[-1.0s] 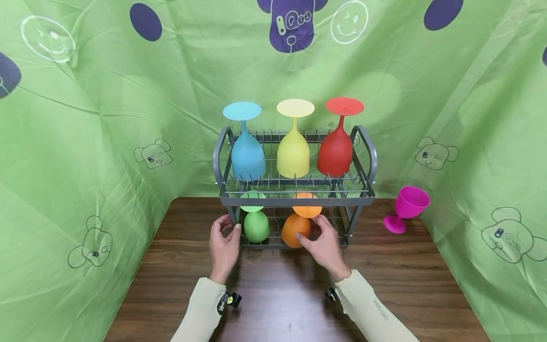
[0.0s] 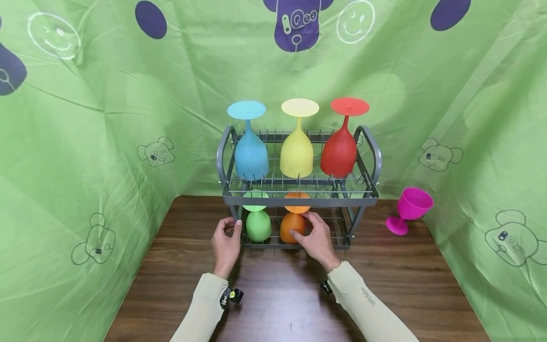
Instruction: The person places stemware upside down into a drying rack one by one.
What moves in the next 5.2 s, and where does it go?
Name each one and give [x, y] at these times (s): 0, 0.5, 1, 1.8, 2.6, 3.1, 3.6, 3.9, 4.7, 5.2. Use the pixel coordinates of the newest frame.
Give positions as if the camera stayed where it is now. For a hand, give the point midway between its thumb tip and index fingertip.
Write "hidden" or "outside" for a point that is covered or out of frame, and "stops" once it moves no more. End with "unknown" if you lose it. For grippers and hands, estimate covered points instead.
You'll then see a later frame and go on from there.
magenta plastic wine glass: [411, 208] [411, 208] [411, 208] [411, 208] [411, 208] [411, 208] [413, 207] [414, 208] [401, 215] [388, 227]
left hand: [235, 222] [235, 222] [235, 222] [236, 223] [235, 223] [235, 223] [235, 223] [236, 224] [231, 225] [245, 235]
right hand: [293, 224] [292, 224] [303, 223] [362, 225] [415, 216] [421, 209] [419, 205] [418, 204] [408, 213] [395, 224]

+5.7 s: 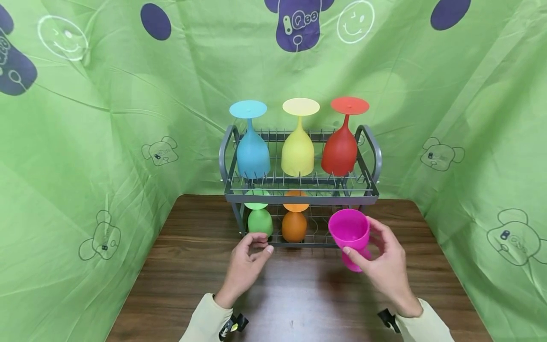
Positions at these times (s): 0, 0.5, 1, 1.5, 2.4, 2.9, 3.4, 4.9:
magenta plastic wine glass: [351, 236] [316, 248] [309, 259] [309, 260] [308, 246] [312, 243] [317, 247] [332, 219]
left hand: [269, 244] [285, 250] [295, 259] [293, 259] [283, 248] [286, 248] [290, 250] [236, 225]
right hand: [356, 235] [314, 251] [298, 267] [299, 267] [322, 251] [326, 247] [325, 248] [331, 220]

